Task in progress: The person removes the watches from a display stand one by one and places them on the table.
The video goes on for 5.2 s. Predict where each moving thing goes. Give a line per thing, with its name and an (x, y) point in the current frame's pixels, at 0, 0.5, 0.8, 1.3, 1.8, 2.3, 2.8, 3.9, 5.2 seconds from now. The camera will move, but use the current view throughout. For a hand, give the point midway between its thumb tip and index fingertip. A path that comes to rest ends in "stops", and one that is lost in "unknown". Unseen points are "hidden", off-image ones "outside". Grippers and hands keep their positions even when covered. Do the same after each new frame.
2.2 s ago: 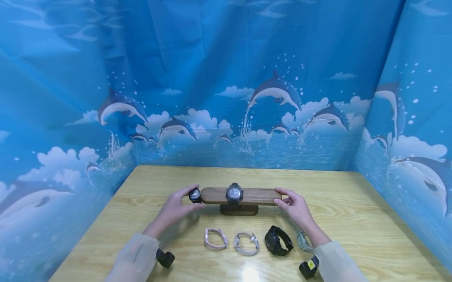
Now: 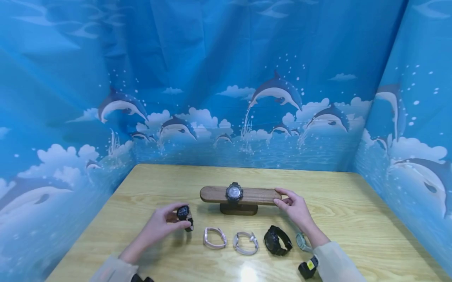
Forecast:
small black watch with thin strap: (184, 215) (186, 223) (187, 226) (189, 232) (185, 234) stops
left hand: (187, 214) (189, 221) (190, 225) (191, 231) (185, 231) (182, 234) (180, 237) (181, 222) (207, 195)

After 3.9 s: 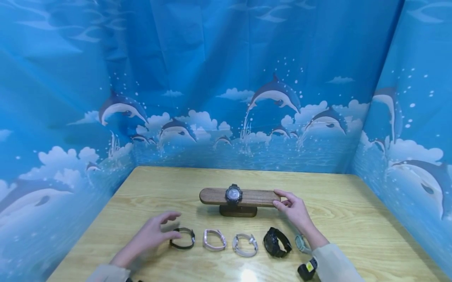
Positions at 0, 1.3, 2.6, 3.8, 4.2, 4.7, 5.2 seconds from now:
left hand: (181, 224) (207, 197) (228, 195) (235, 196) (236, 196) (234, 197) (230, 196)

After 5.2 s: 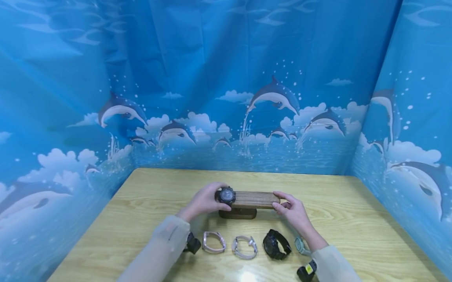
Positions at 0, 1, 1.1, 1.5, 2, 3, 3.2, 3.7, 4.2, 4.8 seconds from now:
chunky black round-faced watch: (227, 196) (220, 196) (220, 196) (216, 196) (211, 195) (202, 195) (201, 196) (196, 197) (189, 197) (179, 205)
left hand: (229, 198) (223, 198) (222, 198) (218, 198) (214, 197) (205, 197) (203, 197) (198, 198) (192, 199) (181, 206)

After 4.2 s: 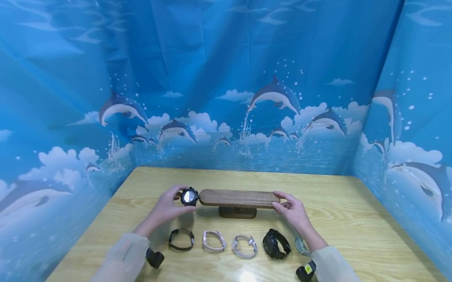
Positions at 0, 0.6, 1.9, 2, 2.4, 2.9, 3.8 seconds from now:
chunky black round-faced watch: (189, 197) (179, 204) (156, 230) (155, 232) (156, 236) (154, 238) (149, 240)
left hand: (192, 199) (181, 205) (157, 228) (157, 230) (157, 235) (153, 236) (145, 238)

